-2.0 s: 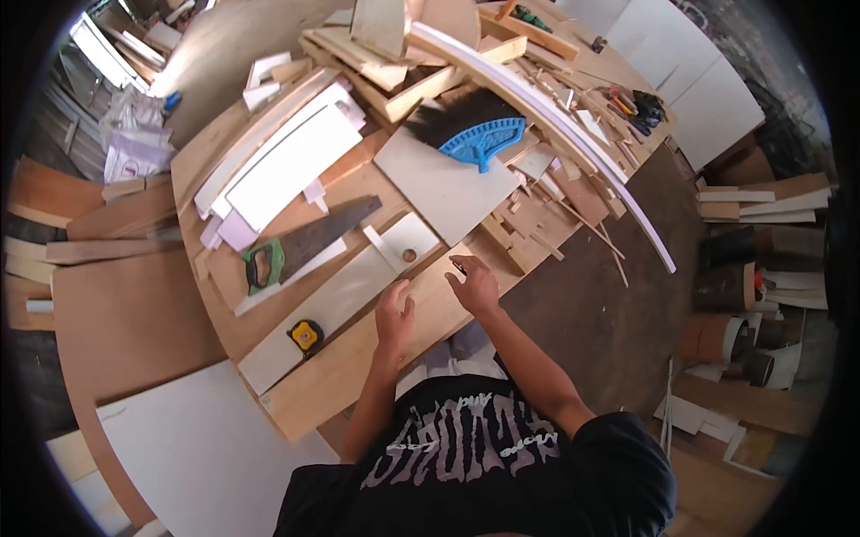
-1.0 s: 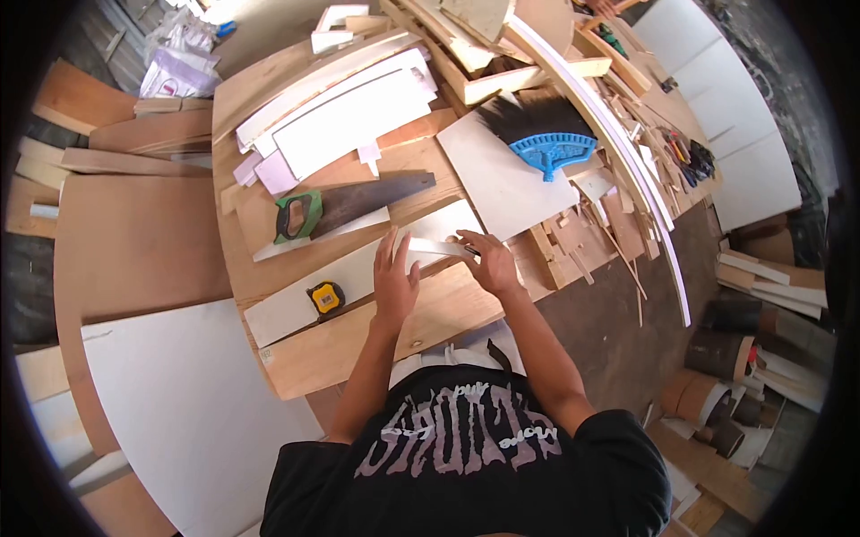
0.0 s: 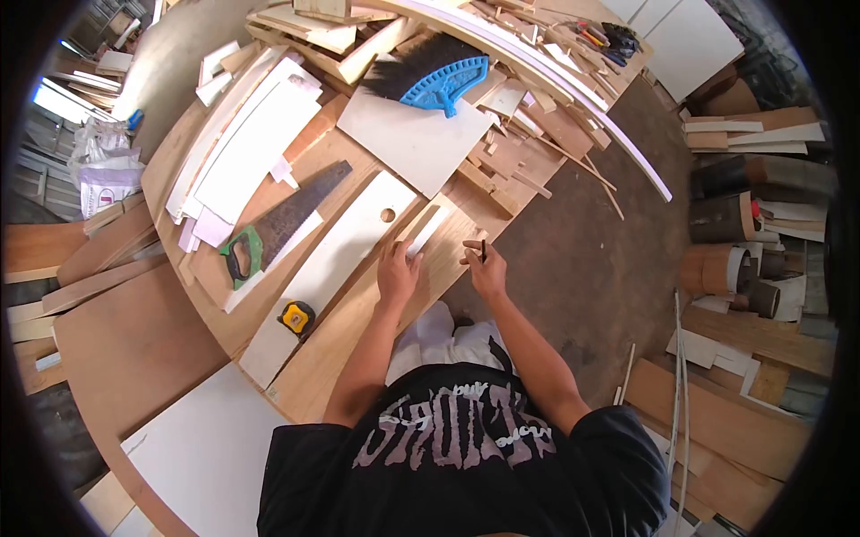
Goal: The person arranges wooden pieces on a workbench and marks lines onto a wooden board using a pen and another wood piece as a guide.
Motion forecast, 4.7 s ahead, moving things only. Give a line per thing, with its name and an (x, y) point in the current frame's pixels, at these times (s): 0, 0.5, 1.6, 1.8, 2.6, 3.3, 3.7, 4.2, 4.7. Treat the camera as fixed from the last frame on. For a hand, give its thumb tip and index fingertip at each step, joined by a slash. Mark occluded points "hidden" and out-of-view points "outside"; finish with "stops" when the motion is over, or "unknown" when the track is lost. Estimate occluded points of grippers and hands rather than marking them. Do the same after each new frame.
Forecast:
black pen: (484, 251) (485, 275) (450, 223) (446, 213) (497, 114) (512, 101) (495, 262) (476, 271) (484, 241)
short white wood block: (427, 231) (430, 235) (427, 233) (426, 236) (400, 185) (374, 208) stops
long thin wooden strip: hidden (474, 31) (474, 31) (474, 31) (474, 31) (460, 42) (381, 224) (407, 287) (416, 247)
left hand: (418, 256)/(412, 242) (420, 329)/(414, 316) (413, 260)/(403, 241) (418, 252)/(409, 236) (415, 155)/(409, 140) (445, 145)/(448, 132) (316, 275)/(304, 259) (378, 310)/(373, 293) (394, 273)/(392, 264)
right hand: (466, 249)/(466, 244) (506, 260)/(481, 264) (429, 228)/(447, 215) (428, 221)/(444, 207) (476, 106)/(483, 110) (480, 96)/(483, 101) (470, 261)/(476, 254) (465, 268)/(464, 257) (472, 238)/(482, 226)

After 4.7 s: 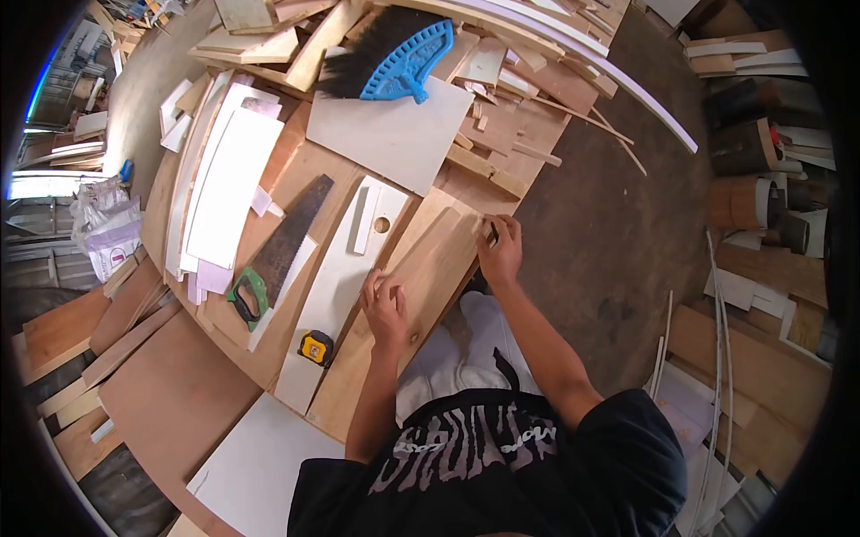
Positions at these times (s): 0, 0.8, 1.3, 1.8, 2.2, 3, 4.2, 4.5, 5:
black pen: (492, 234) (485, 266) (484, 273) (485, 276) (489, 275) (482, 246) (474, 250) (460, 270) (442, 264)
long thin wooden strip: (418, 255) (416, 255) (416, 248) (417, 250) (419, 243) (429, 232) (431, 228) (426, 255) (426, 255)
black pen cap: hidden hidden hidden hidden hidden (462, 231) (453, 233) (431, 267) (380, 293)
left hand: (400, 287)/(395, 279) (403, 282)/(392, 272) (403, 278)/(392, 273) (406, 275)/(392, 271) (419, 261)/(404, 239) (433, 241)/(420, 221) (431, 241)/(419, 216) (427, 272)/(431, 254) (381, 295)/(380, 285)
right hand: (477, 233)/(486, 217) (464, 261)/(498, 248) (465, 263)/(495, 253) (465, 263)/(494, 253) (470, 264)/(498, 254) (507, 249)/(481, 238) (467, 242)/(469, 238) (443, 267)/(443, 263) (429, 269)/(436, 246)

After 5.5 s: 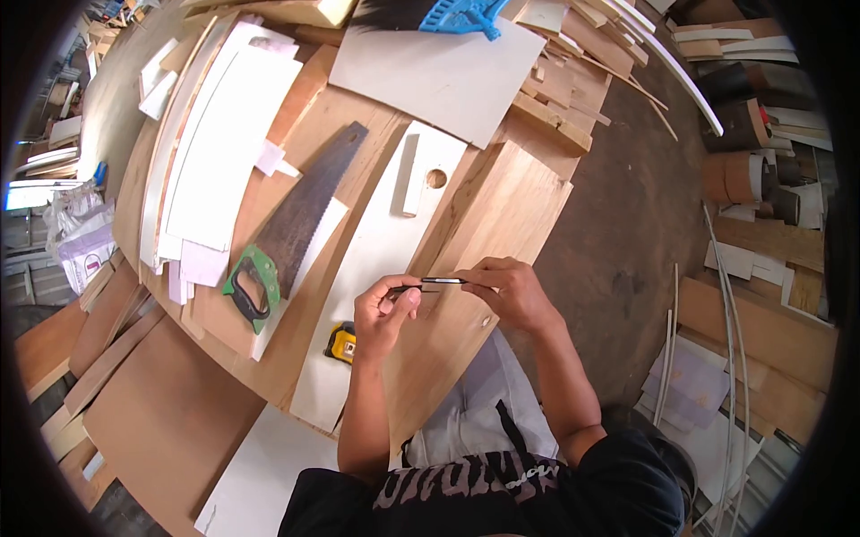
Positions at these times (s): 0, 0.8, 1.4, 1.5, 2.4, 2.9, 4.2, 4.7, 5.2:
black pen: (450, 281) (433, 313) (441, 309) (458, 299) stops
yellow and black tape measure: (343, 344) (343, 344) (351, 342) (353, 344) (352, 360) (310, 353) (288, 332) stops
long white board with a hole: (371, 262) (371, 262) (371, 262) (371, 262) (371, 262) (371, 262) (379, 299) (374, 318) (379, 320)
black pen cap: (406, 290) (403, 320) hidden hidden hidden hidden hidden hidden hidden
left hand: (414, 292)/(416, 281) (418, 323)/(415, 307) (373, 354)/(352, 344) (369, 355)/(326, 338) (361, 376)/(322, 353) (316, 378)/(260, 354) (305, 380)/(284, 371) (300, 418)/(272, 414) (348, 434)/(281, 414)
right hand: (466, 288)/(457, 274) (447, 317)/(442, 306) (449, 307)/(442, 288) (419, 314)/(414, 291) (336, 360)/(337, 341) (301, 345)/(297, 324) (375, 348)/(316, 319) (373, 369)/(311, 345) (384, 387)/(320, 363)

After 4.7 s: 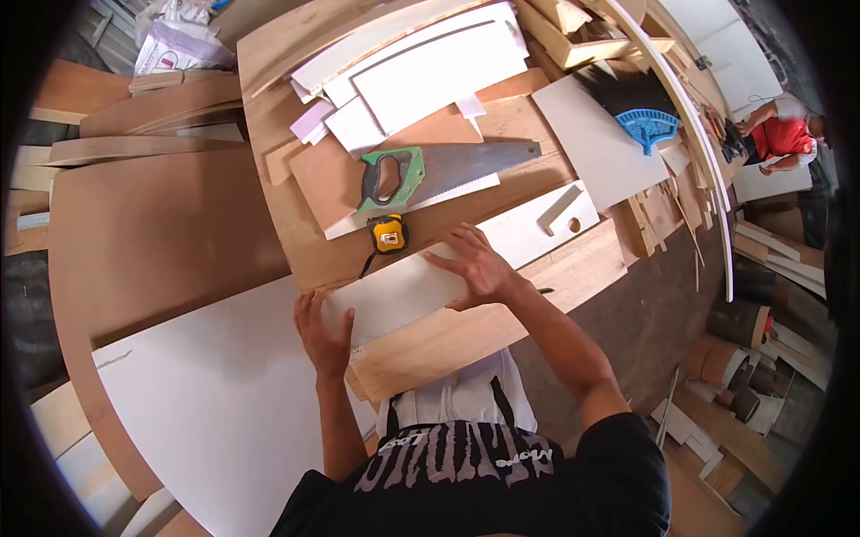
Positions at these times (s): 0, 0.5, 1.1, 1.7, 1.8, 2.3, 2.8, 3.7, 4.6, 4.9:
black pen: (546, 290) (546, 290) (546, 290) (546, 290) (546, 290) (546, 290) (546, 290) (546, 290) (521, 298) (526, 301)
short white wood block: (560, 211) (560, 211) (582, 231) (607, 262) (604, 266) (590, 265) stops
long white board with a hole: (450, 273) (462, 277) (474, 281) (488, 273) (489, 272) (499, 272) (529, 262) (475, 268) (445, 238) (438, 239)
left hand: (346, 311)/(321, 291) (392, 348)/(354, 292) (407, 346)/(382, 302) (427, 339)/(404, 282) (434, 336)/(417, 277) (438, 342)/(417, 292) (496, 320)/(489, 270) (432, 345)/(398, 300) (404, 313)/(372, 266) (462, 321)/(461, 298)
right hand: (454, 304)/(427, 253) (468, 319)/(443, 267) (542, 249)/(560, 228) (594, 279)/(605, 261) (591, 278)/(606, 266) (572, 277)/(603, 269) (598, 269)/(622, 260) (534, 272)/(570, 253) (537, 303)/(540, 285) (536, 310)/(540, 302)

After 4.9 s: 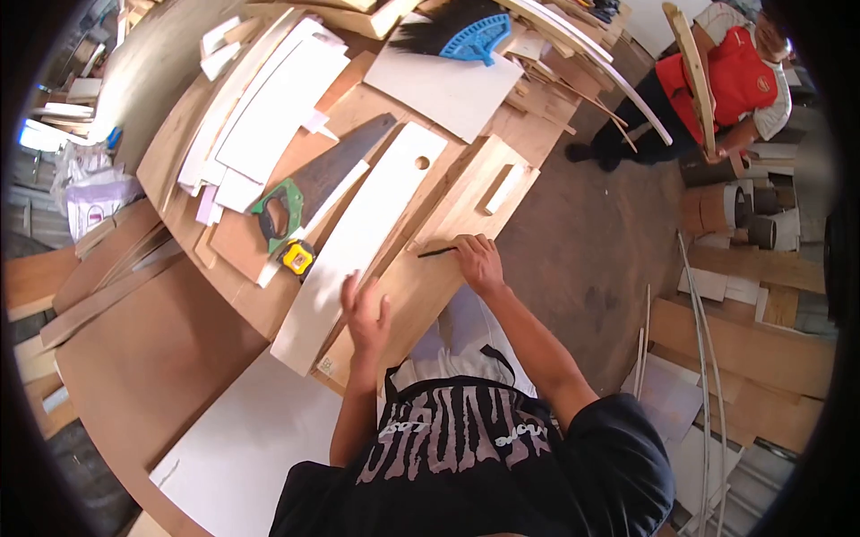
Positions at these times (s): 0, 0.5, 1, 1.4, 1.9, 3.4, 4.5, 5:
black pen: (441, 251) (512, 164) (391, 143) (405, 166) (471, 206) (543, 210) (557, 182) (554, 186)
short white wood block: (504, 188) (507, 186) (388, 178) (379, 177) stops
long thin wooden strip: (457, 195) (457, 195) (457, 195) (457, 195) (457, 195) (468, 211) (493, 230) (492, 229)
long white board with a hole: (356, 242) (356, 242) (360, 243) (366, 239) (369, 223) (371, 207) stops
left hand: (386, 297)/(372, 278) (445, 212)/(438, 193) (364, 261)/(348, 244) (360, 285)/(350, 249) (369, 259)/(361, 232) (475, 231)/(481, 203) (491, 244)/(505, 217) (490, 251)/(494, 222)
right hand: (455, 253)/(455, 244) (497, 191)/(516, 180) (387, 194)/(396, 171) (414, 207)/(426, 187) (468, 234)/(481, 221) (504, 228)/(516, 219) (511, 209)/(527, 199) (511, 206)/(526, 200)

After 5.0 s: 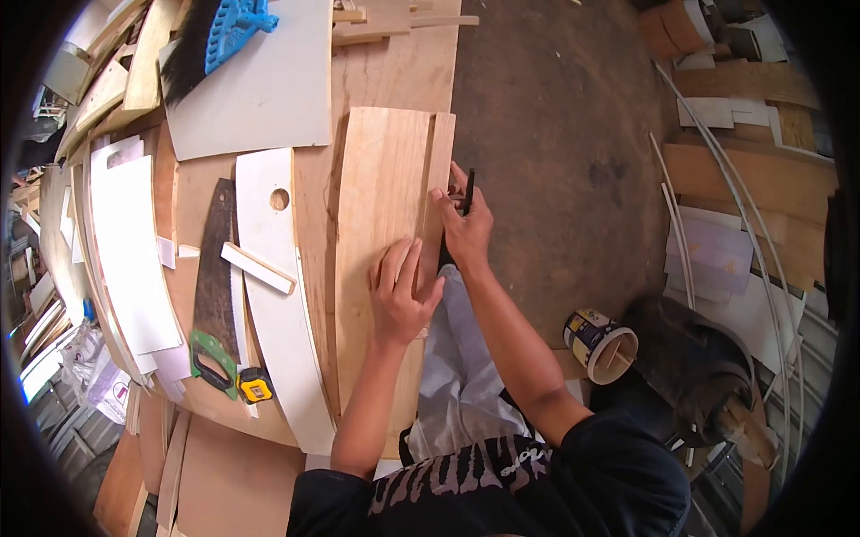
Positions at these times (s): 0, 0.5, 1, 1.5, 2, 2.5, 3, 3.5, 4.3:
black pen: (469, 192) (465, 194) (457, 198) (458, 193) (458, 191) (464, 191) (464, 194) (464, 193) (462, 141)
long thin wooden strip: (433, 222) (431, 223) (433, 220) (432, 221) (432, 224) (434, 207) (433, 208) (432, 209) (432, 197)
left hand: (439, 279)/(421, 244) (430, 291)/(419, 260) (427, 291)/(420, 261) (427, 291)/(421, 262) (426, 290)/(422, 261) (435, 288)/(431, 263) (430, 287)/(428, 262) (430, 287)/(428, 262) (431, 258)/(431, 236)
right hand: (435, 193)/(454, 165) (434, 192)/(453, 165) (436, 192)/(450, 164) (439, 188)/(452, 161) (439, 189)/(455, 162) (438, 190)/(452, 159) (438, 191)/(452, 158) (436, 189)/(452, 158) (438, 167)/(455, 131)

